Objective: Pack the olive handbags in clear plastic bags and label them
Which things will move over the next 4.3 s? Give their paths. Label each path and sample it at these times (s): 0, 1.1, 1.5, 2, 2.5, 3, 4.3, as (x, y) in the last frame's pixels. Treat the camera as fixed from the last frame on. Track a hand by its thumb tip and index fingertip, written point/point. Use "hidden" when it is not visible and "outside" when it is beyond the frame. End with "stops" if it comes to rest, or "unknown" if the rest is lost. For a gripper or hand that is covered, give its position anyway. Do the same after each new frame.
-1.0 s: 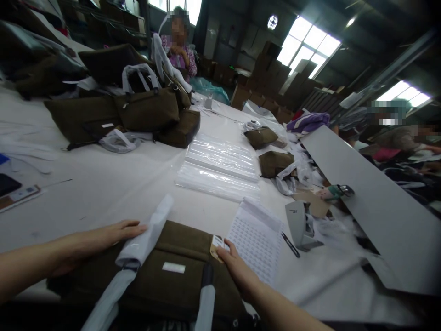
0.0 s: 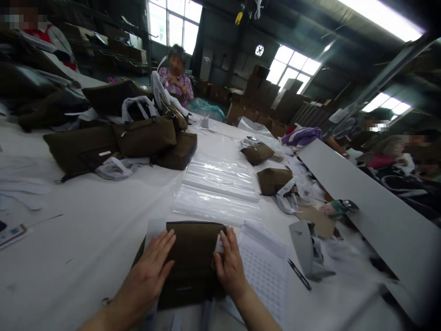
clear plastic bag: (216, 204) (216, 204) (214, 207) (212, 200) (211, 192) (212, 191) (209, 196)
left hand: (171, 262)/(176, 240) (168, 192)/(170, 193) (202, 192)/(196, 195) (200, 185)/(199, 186) (209, 179)/(208, 181) (204, 177)/(203, 179) (163, 193)/(153, 197)
right hand: (218, 253)/(221, 232) (231, 222)/(233, 209) (219, 209)/(221, 203) (230, 192)/(226, 194) (216, 186)/(217, 181) (224, 184)/(223, 184) (243, 210)/(245, 215)

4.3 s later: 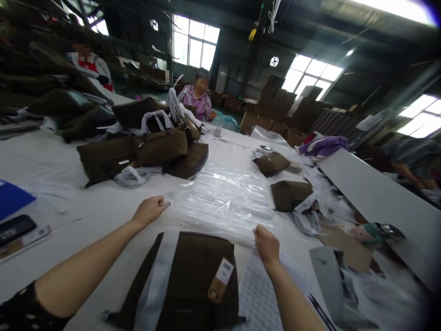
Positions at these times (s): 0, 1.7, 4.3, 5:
olive handbag with tag: (186, 280) (186, 280) (190, 231) (191, 228)
clear plastic bag: (217, 210) hidden (173, 255) (179, 245)
sheet of sticker labels: (269, 294) (269, 294) (269, 294) (276, 308)

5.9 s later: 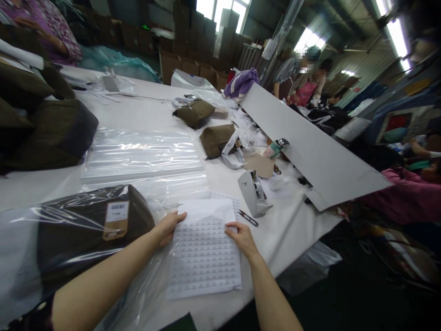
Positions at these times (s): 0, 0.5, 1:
small sticker label: hidden (227, 231) (238, 224)
right hand: (225, 230)/(225, 226) (226, 232)/(227, 230) (236, 226)/(238, 226)

